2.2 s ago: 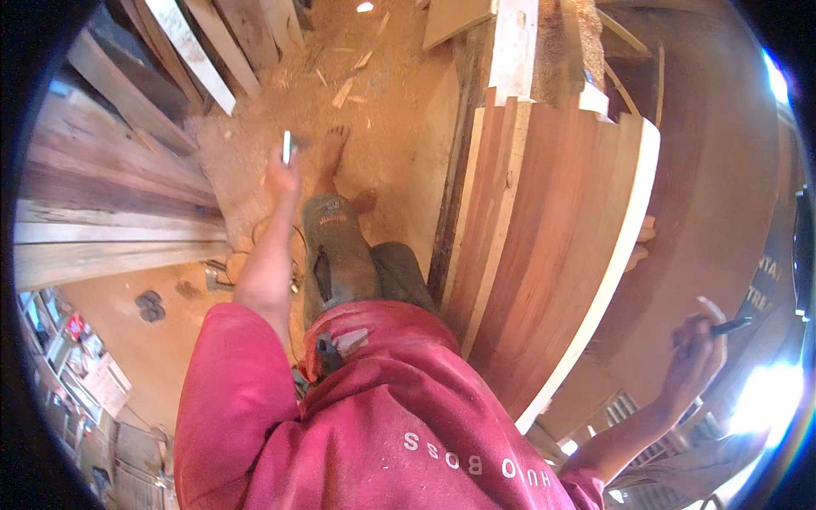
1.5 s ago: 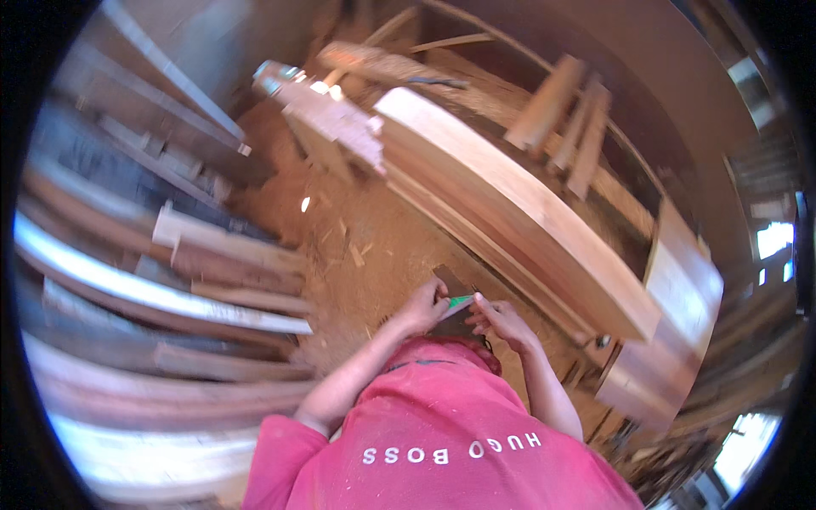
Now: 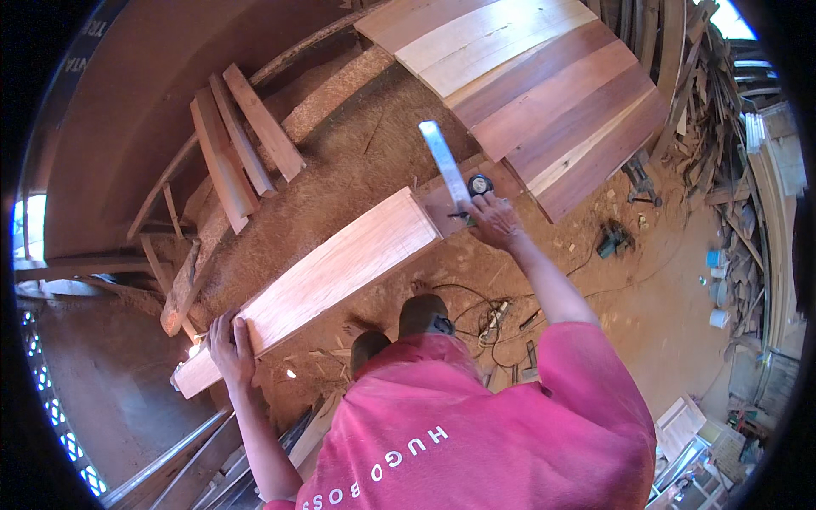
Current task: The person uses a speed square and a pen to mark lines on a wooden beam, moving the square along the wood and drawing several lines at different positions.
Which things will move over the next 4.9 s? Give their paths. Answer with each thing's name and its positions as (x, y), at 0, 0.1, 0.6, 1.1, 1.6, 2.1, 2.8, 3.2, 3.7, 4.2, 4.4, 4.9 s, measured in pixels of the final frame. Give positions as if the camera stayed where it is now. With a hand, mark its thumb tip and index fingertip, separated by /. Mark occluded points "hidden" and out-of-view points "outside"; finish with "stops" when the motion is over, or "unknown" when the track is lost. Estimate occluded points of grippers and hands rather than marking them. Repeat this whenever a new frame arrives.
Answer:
steel try square with green handle: (447, 168) (443, 190) (414, 170) (414, 170) (414, 170) (414, 170) (406, 171) (426, 181) (492, 235) (336, 323) (318, 277) (366, 256)
black pen: (459, 214) (456, 228) (472, 232) (377, 245) (267, 308) (323, 268) (466, 228) (467, 221) (449, 251) (401, 326) (375, 295) (482, 257)
light wooden plank: (325, 278) (328, 280) (303, 301) (280, 315) (249, 337) (252, 337) (319, 282) (328, 282) (319, 256) (320, 319) stops
left hand: (237, 320)/(236, 316) (237, 321)/(236, 317) (240, 324)/(230, 314) (215, 323)/(217, 326) (222, 320)/(219, 321) (220, 323)/(217, 320) (267, 357)/(233, 322) (243, 373)/(235, 335) (260, 345)/(234, 299) (305, 373)/(286, 298) (313, 294)/(318, 252) (355, 248)/(343, 212)
right hand: (473, 228)/(464, 203) (470, 239)/(460, 215) (478, 227)/(465, 207) (341, 239)/(334, 240) (259, 328)/(262, 323) (305, 276)/(314, 277) (474, 231)/(475, 210) (470, 231)/(466, 212) (473, 263)/(498, 242) (339, 331)/(374, 311) (333, 300)/(353, 296) (507, 231)/(453, 229)

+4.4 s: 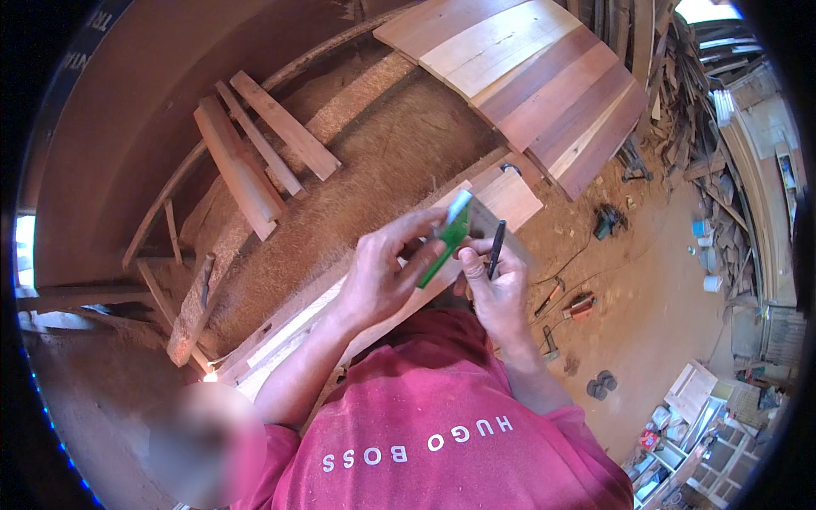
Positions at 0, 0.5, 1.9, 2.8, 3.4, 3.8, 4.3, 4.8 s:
steel try square with green handle: (459, 229) (494, 210) (479, 165) (475, 156) (480, 166) (481, 168) (493, 194) (464, 185)
black pen: (496, 249) (572, 209) (552, 204) (546, 201) (546, 201) (545, 202) (548, 224) (622, 224)
left hand: (443, 252)/(439, 214) (460, 214)/(443, 182) (473, 217)/(450, 186) (474, 216)/(453, 183) (473, 218)/(449, 185) (472, 217)/(449, 181) (470, 214)/(449, 182) (432, 187)/(409, 181)
right hand: (459, 258)/(466, 257) (589, 187)/(540, 192) (516, 206)/(522, 195) (511, 206)/(516, 192) (510, 204)/(513, 191) (509, 203)/(514, 190) (514, 215)/(518, 203) (614, 210)/(593, 210)

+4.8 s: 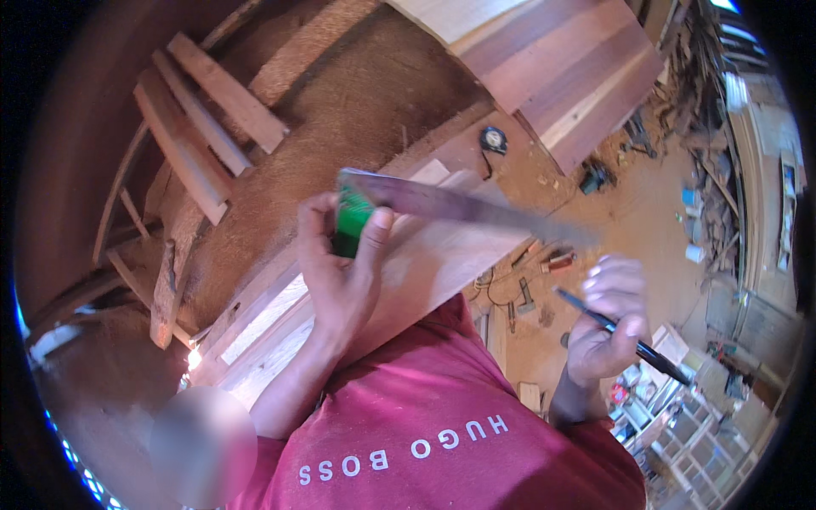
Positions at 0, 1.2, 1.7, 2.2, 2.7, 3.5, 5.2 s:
steel try square with green handle: (427, 201) (234, 411) (238, 415) (248, 411) (249, 410) (251, 409) (272, 424)
black pen: (625, 337) (207, 350) (203, 357) (202, 355) (203, 356) (201, 356) (212, 428)
left hand: (380, 213)/(351, 199) (241, 375)/(210, 375) (231, 372)/(212, 371) (236, 374)/(216, 370) (235, 373)/(215, 372) (232, 372)/(215, 371) (228, 378)/(217, 368)
right hand: (622, 316)/(596, 297) (223, 375)/(222, 368) (220, 379)/(220, 377) (220, 377)/(221, 372) (221, 379)/(222, 372) (222, 378)/(220, 370) (222, 439)/(216, 432)

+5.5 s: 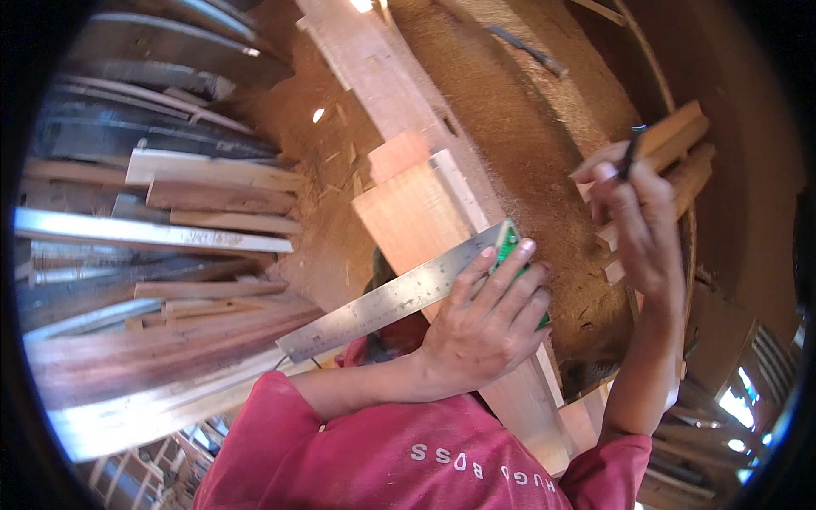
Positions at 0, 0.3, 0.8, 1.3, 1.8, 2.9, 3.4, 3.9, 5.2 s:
steel try square with green handle: (414, 288) (430, 276) (713, 423) outside (595, 488) (551, 454) (566, 464) (549, 437) (570, 440)
black pen: (630, 153) (551, 253) (525, 462) outside (506, 508) (446, 484) (464, 471) (482, 457) (523, 446)
light wooden plank: (485, 325) (485, 325) (515, 364) (606, 394) (404, 11) outside outside stops
left hand: (536, 328)/(541, 298) (531, 380)/(535, 358) (503, 380)/(547, 391) (510, 380)/(588, 346) outside outside (429, 49)/(434, 49) (585, 196)/(608, 188) (526, 437)/(552, 442)
right hand: (598, 170)/(590, 173) (525, 282)/(521, 287) (638, 501)/(646, 488) outside outside/(527, 509) (479, 501)/(479, 491) (497, 490)/(496, 483) (495, 454)/(489, 447) (537, 446)/(543, 435)

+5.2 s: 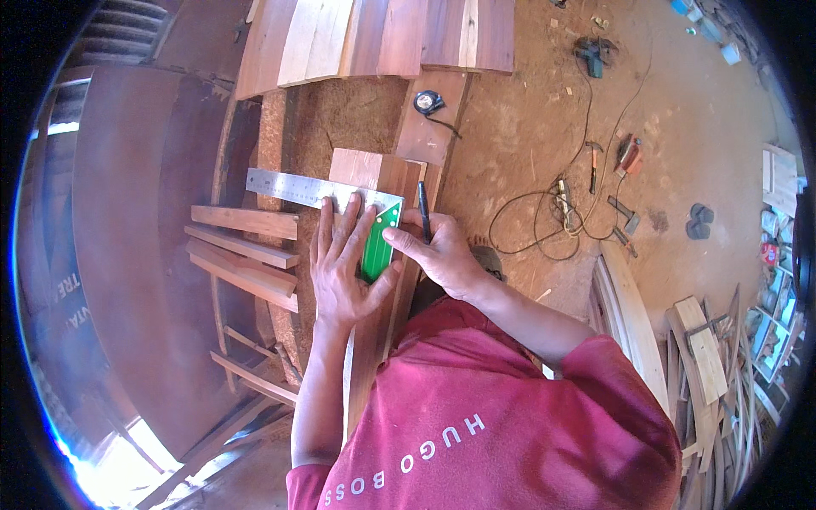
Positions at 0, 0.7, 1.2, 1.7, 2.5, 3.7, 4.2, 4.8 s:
steel try square with green handle: (338, 195) (338, 194) (339, 194) (341, 194) (339, 196) (334, 193) (329, 189) (358, 247)
black pen: (425, 212) (425, 217) (425, 217) (426, 217) (481, 143) (395, 165) (354, 159) (568, 190)
left hand: (395, 262)/(370, 208) (397, 263)/(368, 210) (398, 262)/(369, 209) (400, 262)/(371, 209) (402, 263)/(368, 213) (402, 265)/(379, 211) (406, 265)/(379, 210) (404, 330)/(382, 292)
right hand: (387, 235)/(380, 225) (388, 234)/(378, 229) (387, 233)/(377, 234) (389, 231)/(382, 237) (454, 137)/(434, 144) (366, 175)/(376, 172) (328, 172)/(344, 169) (533, 171)/(536, 193)

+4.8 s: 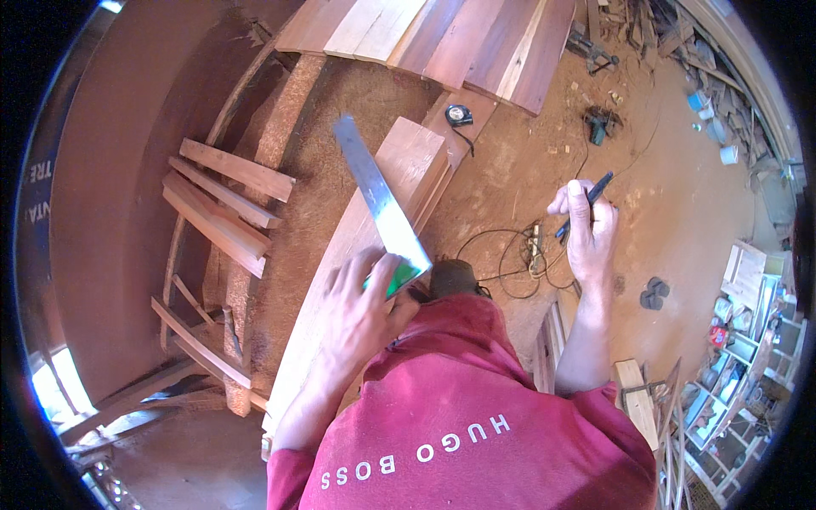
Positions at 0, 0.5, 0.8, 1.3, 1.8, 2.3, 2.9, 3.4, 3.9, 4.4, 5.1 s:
steel try square with green handle: (386, 210) (249, 340) (293, 392) (282, 379) (276, 399) (277, 403) (277, 405) (278, 407) (282, 407) (279, 406) (276, 417)
black pen: (585, 205) (403, 144) (304, 226) (310, 295) (301, 289) (211, 372) (236, 426) (243, 429) (254, 425) (229, 414) (178, 359)
left hand: (405, 303)/(398, 258) (274, 405)/(277, 399) (325, 413)/(331, 413) (306, 386)/(318, 393) (295, 403)/(306, 411) (295, 409)/(308, 417) (294, 408)/(307, 418) (295, 408)/(307, 420) (295, 407)/(305, 420) (294, 408)/(306, 418) (295, 423)/(304, 429)
right hand: (566, 184)/(557, 204) (370, 156)/(384, 156) (300, 239)/(294, 234) (322, 293)/(300, 298) (314, 290)/(301, 292) (220, 380)/(234, 368) (231, 433)/(245, 421) (244, 435)/(254, 426) (263, 434)/(268, 425) (237, 422)/(240, 412) (175, 365)/(187, 362)

